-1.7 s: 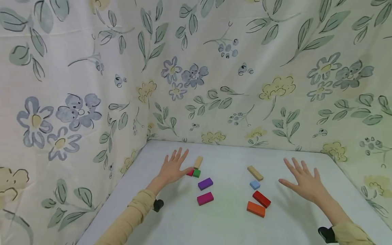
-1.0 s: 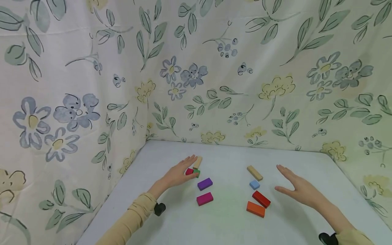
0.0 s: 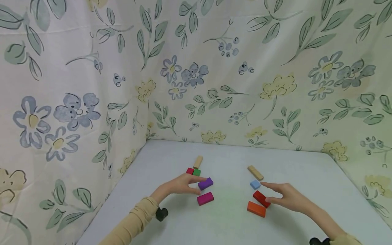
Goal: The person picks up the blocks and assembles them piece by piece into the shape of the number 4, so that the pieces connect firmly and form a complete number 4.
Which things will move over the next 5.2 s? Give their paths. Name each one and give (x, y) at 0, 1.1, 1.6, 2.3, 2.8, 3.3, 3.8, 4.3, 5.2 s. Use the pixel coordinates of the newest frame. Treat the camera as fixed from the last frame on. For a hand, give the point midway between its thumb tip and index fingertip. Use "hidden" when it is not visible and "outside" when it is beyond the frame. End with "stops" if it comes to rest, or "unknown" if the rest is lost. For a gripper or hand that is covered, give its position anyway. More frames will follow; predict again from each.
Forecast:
magenta rectangular block: (205, 199) (205, 199) (205, 198) (208, 199) (208, 199) (208, 200) (210, 200) (215, 198) (225, 192)
orange rectangular block: (257, 209) (257, 209) (257, 209) (252, 209) (250, 208) stops
left hand: (204, 188) (206, 200) (205, 201) (207, 202) (209, 200) (209, 202) (210, 200) (215, 198) (226, 192)
right hand: (263, 193) (256, 210) (259, 213) (254, 214) (250, 208) stops

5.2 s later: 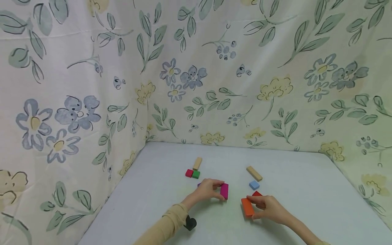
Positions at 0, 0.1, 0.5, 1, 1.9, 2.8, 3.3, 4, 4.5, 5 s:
orange rectangular block: (247, 208) (247, 208) (248, 207) (248, 209) (247, 209) (243, 210) (241, 209) (235, 206) (230, 203) (229, 201)
right hand: (249, 208) (249, 208) (249, 208) (249, 209) (248, 210) (244, 211) (242, 210) (236, 206) (231, 205) (230, 204)

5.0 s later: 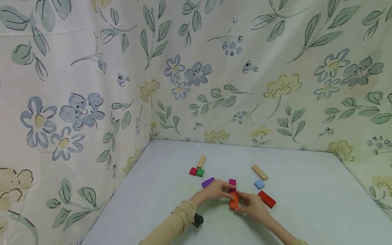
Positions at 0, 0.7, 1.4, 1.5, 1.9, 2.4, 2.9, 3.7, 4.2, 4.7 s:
right hand: (235, 203) (233, 203) (234, 204) (234, 204) (238, 200) (253, 186) (267, 183) (266, 186) stops

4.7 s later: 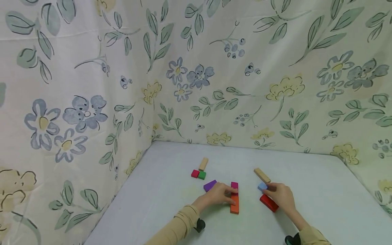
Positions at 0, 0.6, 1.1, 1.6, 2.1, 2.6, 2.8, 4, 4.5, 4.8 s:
light blue square block: (263, 187) (264, 187) (265, 186) (262, 184) (257, 182) (252, 179) (251, 178) (239, 175) (236, 176) (235, 177)
right hand: (266, 190) (269, 190) (269, 188) (267, 186) (261, 183) (255, 181) (254, 181) (242, 176) (239, 177) (238, 178)

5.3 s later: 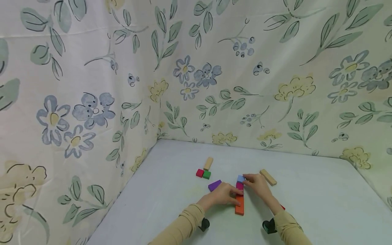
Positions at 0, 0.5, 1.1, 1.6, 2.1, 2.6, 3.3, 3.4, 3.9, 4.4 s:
right hand: (244, 180) (243, 181) (243, 182) (243, 182) (244, 181) (245, 181) (255, 183) (257, 184) (265, 188) (274, 195)

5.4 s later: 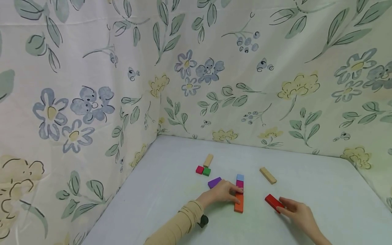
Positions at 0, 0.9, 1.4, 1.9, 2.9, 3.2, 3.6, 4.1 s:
long red block: (274, 203) (275, 203) (275, 202) (274, 195) (267, 183) (266, 181) (265, 180) (259, 180)
right hand: (279, 205) (279, 208) (280, 206) (279, 199) (272, 186) (271, 184) (270, 181) (264, 181)

